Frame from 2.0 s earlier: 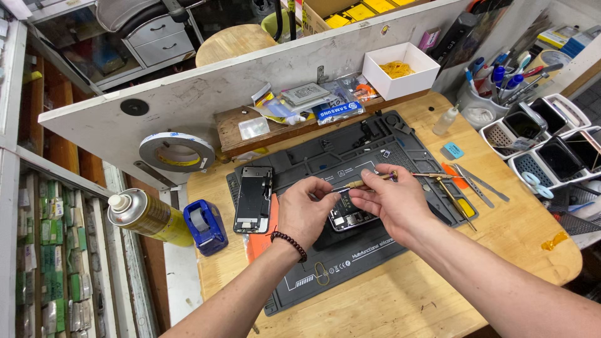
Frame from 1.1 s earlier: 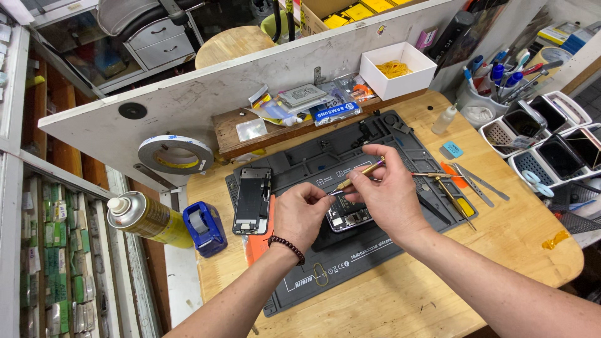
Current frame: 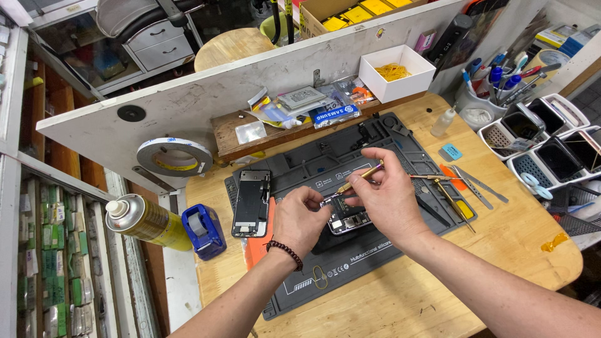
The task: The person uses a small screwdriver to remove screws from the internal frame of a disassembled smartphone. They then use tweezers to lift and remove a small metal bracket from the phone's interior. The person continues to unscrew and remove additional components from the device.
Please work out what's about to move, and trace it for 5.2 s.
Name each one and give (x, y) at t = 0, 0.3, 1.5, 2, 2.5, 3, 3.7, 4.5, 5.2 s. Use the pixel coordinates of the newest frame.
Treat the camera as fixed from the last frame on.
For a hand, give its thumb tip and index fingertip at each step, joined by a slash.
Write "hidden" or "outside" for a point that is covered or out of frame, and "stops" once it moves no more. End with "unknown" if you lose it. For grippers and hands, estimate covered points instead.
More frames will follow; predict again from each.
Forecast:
small gold screwdriver with purple cap: (359, 178) (357, 180) (347, 183) (341, 183) (330, 186) hidden hidden hidden (337, 176)
right hand: (352, 177)/(362, 154) (352, 178)/(361, 154) (343, 187)/(344, 162) (337, 186)/(336, 167) (329, 188)/(335, 181) (326, 191)/(336, 186) (333, 186)/(313, 183) (326, 182)/(326, 173) (334, 182)/(332, 169)

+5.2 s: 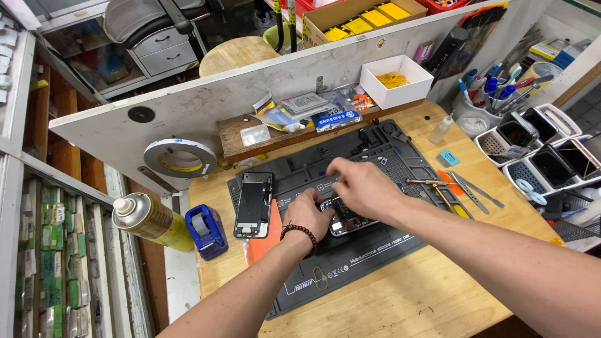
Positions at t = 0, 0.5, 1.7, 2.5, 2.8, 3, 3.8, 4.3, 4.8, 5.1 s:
small gold screwdriver with purple cap: (337, 179) (422, 165) (364, 190) (368, 194) (365, 193) (364, 192) (361, 197) stops
left hand: (332, 213)/(320, 203) (334, 202)/(325, 193) (335, 200)/(328, 197) (331, 208)/(323, 208) (330, 207)/(322, 209) (330, 207)/(322, 209) (332, 213)/(323, 214) stops
right hand: (335, 185)/(333, 173) (420, 163)/(425, 151) (371, 183)/(369, 175) (368, 189)/(366, 180) (365, 187)/(364, 177) (363, 188)/(363, 176) (361, 192)/(360, 179) stops

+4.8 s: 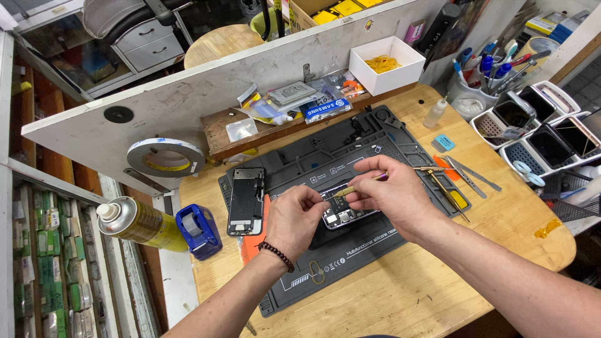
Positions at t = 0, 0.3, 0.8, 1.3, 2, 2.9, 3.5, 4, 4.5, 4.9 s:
small gold screwdriver with purple cap: (357, 187) (357, 188) (357, 189) (357, 191) (351, 187) (346, 191) (343, 190) (323, 188) hidden hidden
left hand: (328, 205)/(318, 207) (328, 206)/(319, 208) (323, 208)/(318, 206) (324, 208)/(319, 210) (324, 205)/(312, 198) stops
right hand: (356, 181)/(355, 170) (357, 182)/(356, 171) (358, 184)/(357, 172) (358, 185)/(357, 174) (345, 189)/(347, 177) (342, 193)/(345, 181) (341, 194)/(343, 181) (327, 186)/(321, 174) (310, 189)/(317, 178) (318, 183)/(313, 171)

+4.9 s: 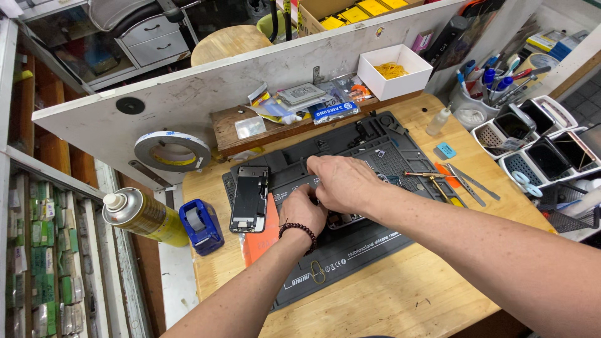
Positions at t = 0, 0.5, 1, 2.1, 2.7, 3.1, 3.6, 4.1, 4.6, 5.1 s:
small gold screwdriver with purple cap: hidden hidden hidden hidden (346, 179) (355, 179) (406, 147) stops
left hand: (324, 203)/(315, 197) (323, 204)/(314, 196) (325, 202)/(315, 194) (326, 203)/(317, 193) (327, 204)/(314, 198) (326, 205)/(314, 199) (324, 207)/(312, 201) (321, 211)/(308, 206) (317, 212)/(304, 206) (314, 212)/(301, 207)
right hand: (321, 184)/(316, 172) (314, 184)/(310, 171) (314, 183)/(316, 174) (315, 185)/(320, 175) (335, 176)/(336, 170) (347, 176)/(348, 167) (406, 142)/(407, 138) (408, 152)/(408, 147) (404, 148)/(404, 144) (405, 147)/(407, 141)

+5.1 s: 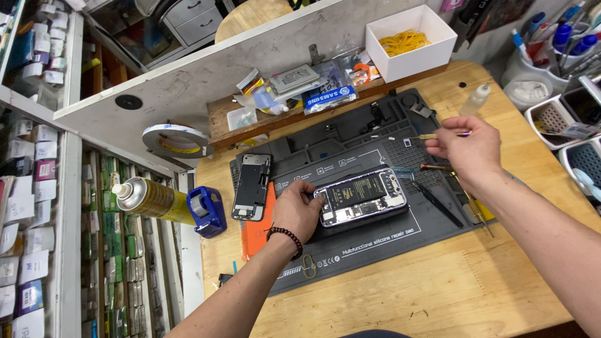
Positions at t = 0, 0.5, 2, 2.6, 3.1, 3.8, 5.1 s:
small gold screwdriver with purple cap: (439, 136) (459, 136) (465, 166) (420, 179) hidden hidden (381, 207)
opened smartphone body with exposed battery: (359, 196) (359, 196) (362, 194) (362, 195) (350, 176) (343, 175) (332, 189)
left hand: (323, 201)/(311, 194) (324, 195)/(316, 191) (363, 217)/(345, 172) (355, 224)/(347, 177) (363, 202)/(342, 162) (337, 197)/(345, 183) (330, 206)/(334, 203)
right hand: (436, 131)/(440, 124) (460, 131)/(464, 123) (470, 158)/(471, 152) (419, 174)/(429, 157) (369, 180)/(366, 189) (379, 205)/(369, 197) (362, 221)/(359, 210)

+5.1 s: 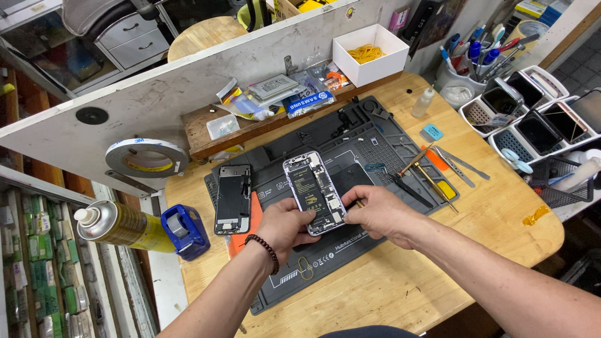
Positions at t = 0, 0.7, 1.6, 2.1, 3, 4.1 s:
small gold screwdriver with purple cap: (361, 204) (399, 169) (386, 184) (392, 187) (384, 145) (374, 138)
opened smartphone body with exposed battery: (315, 192) (327, 198) (338, 202) (337, 205) (339, 200) (338, 200)
left hand: (313, 210)/(315, 207) (308, 212)/(312, 194) (342, 240)/(332, 183) (340, 242)/(330, 185) (347, 233)/(329, 176) (327, 176)/(326, 169)
right hand: (345, 220)/(341, 210) (386, 173)/(390, 182) (381, 190)/(379, 167) (382, 187)/(387, 183) (391, 129)/(378, 142) (367, 133)/(377, 134)

